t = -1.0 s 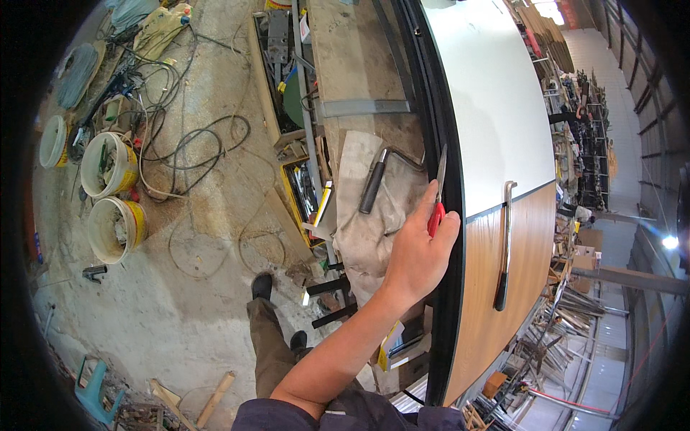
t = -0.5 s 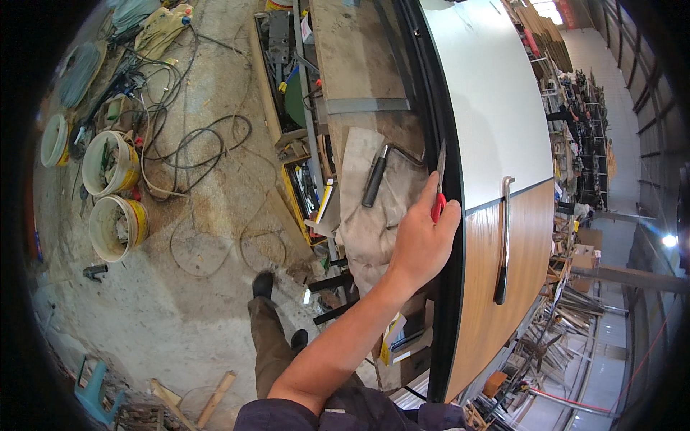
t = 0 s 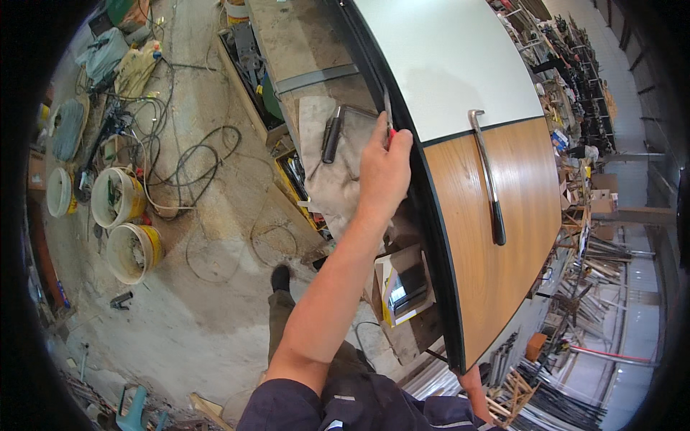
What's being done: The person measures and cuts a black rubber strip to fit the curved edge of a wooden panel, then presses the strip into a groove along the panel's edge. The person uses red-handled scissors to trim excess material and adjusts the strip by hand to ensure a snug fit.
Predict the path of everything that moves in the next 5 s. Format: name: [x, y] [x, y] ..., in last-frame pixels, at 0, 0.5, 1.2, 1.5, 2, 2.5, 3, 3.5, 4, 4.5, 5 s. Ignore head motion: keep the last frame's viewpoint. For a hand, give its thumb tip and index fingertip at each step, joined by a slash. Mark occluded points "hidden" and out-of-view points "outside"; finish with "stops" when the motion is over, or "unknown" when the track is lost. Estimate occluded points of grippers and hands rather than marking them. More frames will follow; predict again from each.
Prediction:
red-handled scissors: [389, 125] [364, 288] [382, 407] [358, 401] [369, 393] [396, 393] [399, 407] [433, 395] [436, 396] [436, 398] [440, 391]
black rubber strip: hidden hidden [441, 381] [441, 381] [441, 381] [441, 381] [448, 371] [452, 384] [450, 372] stops
left hand: [401, 132]/[380, 113] [371, 290]/[365, 288] [387, 424]/[383, 401] [363, 414]/[356, 394] [369, 406]/[377, 392] [420, 389]/[417, 379] [448, 365]/[445, 356] [455, 373]/[451, 372] [445, 368]/[442, 362] [449, 372]/[444, 367] [435, 371]/[433, 365]
right hand: [451, 368]/[457, 355] [437, 364]/[442, 357] [375, 415]/[376, 398] [349, 405]/[347, 394] [359, 392]/[357, 380] [395, 399]/[397, 382] [397, 418]/[392, 395] [438, 400]/[415, 404] [437, 400]/[422, 406] [438, 403]/[422, 409] [441, 393]/[424, 402]

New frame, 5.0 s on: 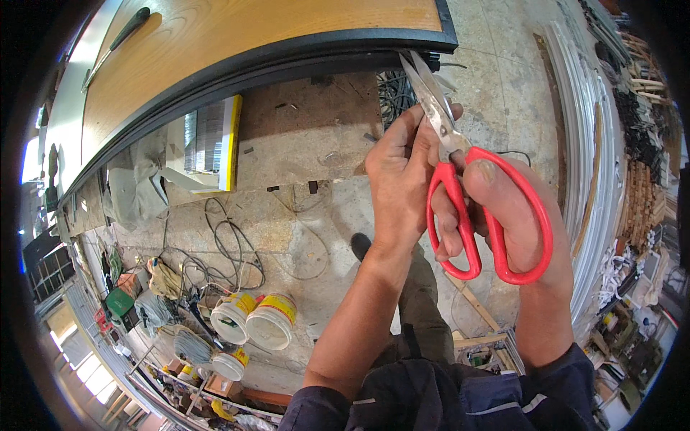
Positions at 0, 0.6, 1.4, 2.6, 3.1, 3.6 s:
red-handled scissors: [461, 156] [447, 148] [451, 147] [433, 136] stops
black rubber strip: [440, 86] [436, 83] [425, 90] [397, 120] [405, 112] [398, 124]
left hand: [438, 116]/[440, 107] [433, 122]/[447, 108] [428, 113]/[432, 100] [408, 100]/[424, 112] [407, 105]/[429, 105] [410, 107]/[434, 112]
right hand: [464, 161]/[459, 221] [431, 139]/[441, 212] [426, 141]/[444, 190] [405, 114]/[418, 157] [402, 90]/[411, 135] [410, 107]/[413, 141]

